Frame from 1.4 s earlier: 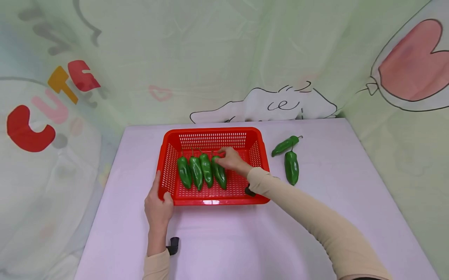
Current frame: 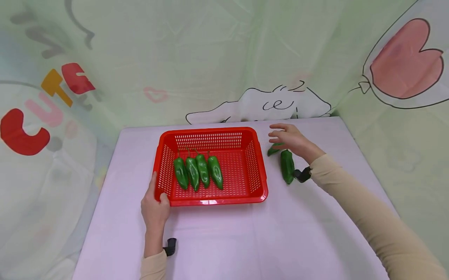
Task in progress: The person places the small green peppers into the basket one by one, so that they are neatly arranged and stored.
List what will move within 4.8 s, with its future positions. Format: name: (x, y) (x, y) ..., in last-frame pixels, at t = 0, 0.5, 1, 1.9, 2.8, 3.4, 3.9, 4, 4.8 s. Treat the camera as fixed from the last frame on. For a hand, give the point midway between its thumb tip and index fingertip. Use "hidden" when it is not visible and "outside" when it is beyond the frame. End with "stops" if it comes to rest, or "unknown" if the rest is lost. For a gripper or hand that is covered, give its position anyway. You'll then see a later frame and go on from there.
small green pepper: (287, 166) (287, 166) (289, 168) (288, 169) (287, 167) (283, 157) (275, 145) (273, 144) (243, 144)
right hand: (280, 131) (297, 138) (300, 145) (296, 154) (296, 153) (293, 143) (285, 130) (282, 129) (251, 129)

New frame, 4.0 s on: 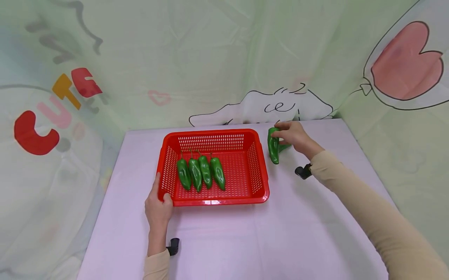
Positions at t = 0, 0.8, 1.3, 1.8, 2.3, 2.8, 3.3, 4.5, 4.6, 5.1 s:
small green pepper: (274, 145) (244, 145) (229, 156) (226, 167) (226, 171) stops
right hand: (283, 130) (252, 130) (235, 142) (231, 153) (232, 158) (234, 152) (244, 129) (298, 129) (300, 131) (297, 137)

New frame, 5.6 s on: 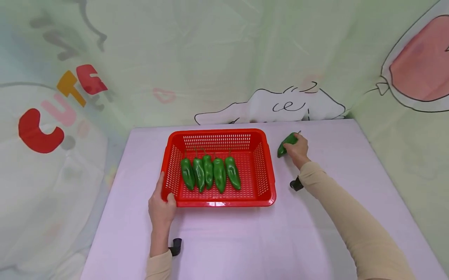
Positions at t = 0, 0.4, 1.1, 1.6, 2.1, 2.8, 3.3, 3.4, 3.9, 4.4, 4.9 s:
small green pepper: (287, 144) (288, 144) (291, 146) (287, 137) (269, 133) (246, 145) (242, 150) (242, 152) (243, 158) (242, 164) (241, 168)
right hand: (301, 139) (302, 140) (305, 142) (305, 134) (287, 129) (263, 140) (259, 146) (261, 147) (258, 154) (254, 160) (251, 165)

